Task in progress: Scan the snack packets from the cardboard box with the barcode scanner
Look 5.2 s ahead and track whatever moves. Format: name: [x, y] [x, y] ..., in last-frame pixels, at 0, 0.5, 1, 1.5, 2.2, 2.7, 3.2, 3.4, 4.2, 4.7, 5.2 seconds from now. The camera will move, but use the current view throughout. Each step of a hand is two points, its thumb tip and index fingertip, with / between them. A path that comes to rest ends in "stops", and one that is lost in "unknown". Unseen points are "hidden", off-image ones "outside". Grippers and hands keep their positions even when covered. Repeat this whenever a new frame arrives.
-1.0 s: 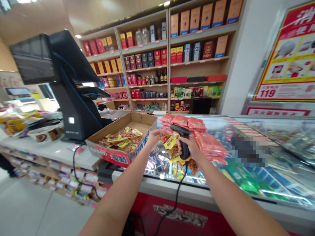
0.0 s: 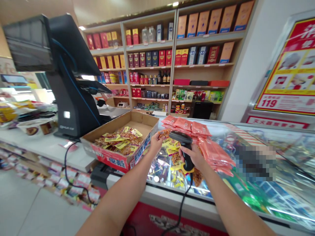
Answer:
black corded barcode scanner: [185, 146] [184, 147] [176, 139] [154, 141] [193, 140] [191, 142] [191, 143] [190, 144] [186, 148] [186, 142] [156, 139]
yellow snack packet: [165, 135] [165, 135] [157, 128] hidden hidden hidden hidden hidden hidden hidden hidden
yellow snack packet: hidden hidden hidden hidden [175, 139] [177, 140] [171, 136] [166, 137] [164, 141] [167, 136] hidden
left hand: [165, 137]/[165, 133] [165, 138]/[167, 134] [160, 131]/[157, 126] [125, 124]/[114, 116] [181, 140]/[174, 143] [180, 148]/[177, 136] [168, 131]/[166, 131] [166, 134]/[163, 136] [166, 137]/[162, 139] [166, 131]/[165, 130] [123, 120]/[112, 117]
right hand: [179, 147]/[181, 154] [178, 149]/[180, 154] [169, 142]/[172, 147] [147, 144]/[151, 147] [187, 140]/[188, 146] [184, 142]/[185, 149] [185, 143]/[186, 149] [185, 145]/[185, 148] [181, 150]/[182, 153] [180, 143]/[181, 146] [149, 140]/[152, 142]

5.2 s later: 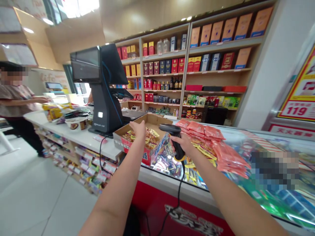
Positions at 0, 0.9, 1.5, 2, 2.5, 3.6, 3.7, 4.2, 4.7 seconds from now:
black corded barcode scanner: [175, 136] [220, 149] [200, 146] [203, 145] [201, 147] [178, 135] [176, 136] [197, 140] [202, 146]
yellow snack packet: hidden [202, 157] [185, 146] [185, 142] [181, 140] [153, 122] hidden hidden hidden
yellow snack packet: hidden hidden hidden hidden hidden hidden hidden [181, 148] [183, 142]
left hand: [145, 120]/[136, 117] [210, 171]/[208, 159] [186, 148]/[182, 143] [182, 144]/[178, 142] [176, 137]/[175, 138] [152, 124]/[147, 119] [149, 127]/[142, 117] [181, 157]/[175, 150] [183, 143]/[179, 144]
right hand: [170, 137]/[171, 139] [213, 147]/[215, 153] [194, 143]/[195, 146] [197, 143]/[198, 145] [196, 145]/[197, 148] [173, 136]/[174, 139] [171, 136]/[173, 140] [191, 140]/[193, 142] [196, 146]/[198, 148]

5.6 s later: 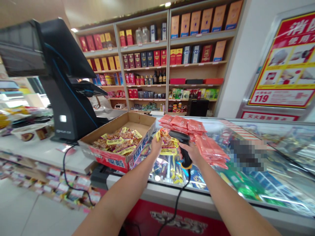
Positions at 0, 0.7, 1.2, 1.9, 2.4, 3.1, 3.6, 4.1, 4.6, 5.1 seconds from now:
black corded barcode scanner: [184, 144] [184, 144] [174, 136] [158, 140] [190, 137] [190, 139] [185, 143] [185, 144] [184, 143] [156, 131]
yellow snack packet: [164, 136] [165, 137] [155, 124] hidden hidden hidden hidden hidden hidden hidden
yellow snack packet: hidden hidden hidden hidden hidden hidden [167, 135] [167, 132] [165, 132] [128, 122]
left hand: [165, 136]/[163, 135] [164, 137]/[163, 135] [156, 126]/[155, 127] [138, 124]/[137, 120] [184, 142]/[186, 139] unknown
right hand: [178, 144]/[180, 147] [180, 143]/[180, 147] [168, 137]/[170, 139] [152, 141]/[154, 144] [186, 138]/[186, 145] [185, 139]/[185, 145] [180, 144]/[181, 149] [180, 144]/[181, 149] [179, 143]/[180, 147] [150, 132]/[153, 136]

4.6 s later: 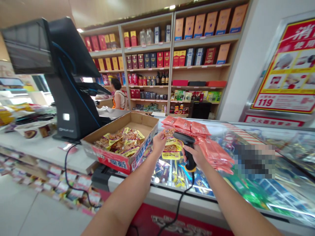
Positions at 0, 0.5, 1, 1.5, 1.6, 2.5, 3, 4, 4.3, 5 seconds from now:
black corded barcode scanner: [188, 146] [160, 132] [178, 139] [186, 143] [186, 143] [187, 145] [186, 145] [160, 132] [163, 137] [194, 141]
yellow snack packet: [168, 134] [131, 122] hidden hidden hidden hidden hidden hidden hidden hidden
yellow snack packet: hidden hidden hidden [166, 139] [167, 139] [160, 129] [160, 129] [127, 115] hidden hidden
left hand: [167, 137]/[168, 134] [132, 123]/[126, 119] [161, 136]/[160, 130] [168, 145]/[164, 139] [168, 143]/[164, 141] [161, 135]/[159, 127] [160, 135]/[160, 127] [132, 121]/[129, 112] [129, 125]/[124, 115] unknown
right hand: [182, 146]/[184, 150] [154, 134]/[157, 138] [171, 139]/[174, 141] [180, 142]/[182, 146] [180, 143]/[181, 147] [180, 146]/[184, 149] [180, 148]/[184, 151] [154, 132]/[157, 135] [156, 138]/[159, 140] [188, 140]/[190, 146]

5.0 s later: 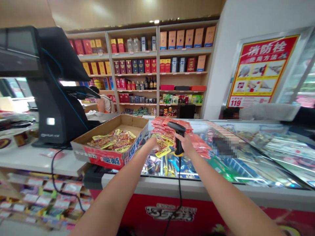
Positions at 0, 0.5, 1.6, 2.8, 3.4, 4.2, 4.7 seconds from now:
black corded barcode scanner: [178, 134] [173, 138] [171, 140] [175, 131] [173, 134] [171, 137] [168, 135]
right hand: [173, 134]/[175, 139] [169, 139]/[171, 142] [166, 140]/[168, 144] [171, 130]/[172, 136] [169, 134]/[170, 139] [166, 136]/[168, 140] [162, 135]/[164, 139]

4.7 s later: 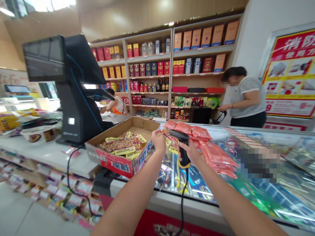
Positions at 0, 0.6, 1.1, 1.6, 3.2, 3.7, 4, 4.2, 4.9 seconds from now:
black corded barcode scanner: [183, 144] [164, 140] [190, 142] [188, 143] [185, 145] [166, 130] [176, 134] [194, 137] [193, 141]
yellow snack packet: hidden hidden [175, 146] [169, 139] [173, 144] [121, 125] hidden hidden hidden
left hand: [161, 133]/[160, 131] [135, 121]/[129, 110] [177, 146]/[170, 145] [168, 139]/[164, 139] [170, 138]/[168, 141] [133, 124]/[130, 122] [147, 127]/[142, 125] [173, 136]/[170, 132] [185, 153]/[181, 151]
right hand: [176, 142]/[178, 147] [157, 139]/[160, 145] [185, 140]/[187, 145] [182, 142]/[184, 148] [181, 145]/[182, 150] [160, 128]/[163, 133] [171, 134]/[173, 137] [188, 135]/[190, 141] [188, 142]/[190, 148]

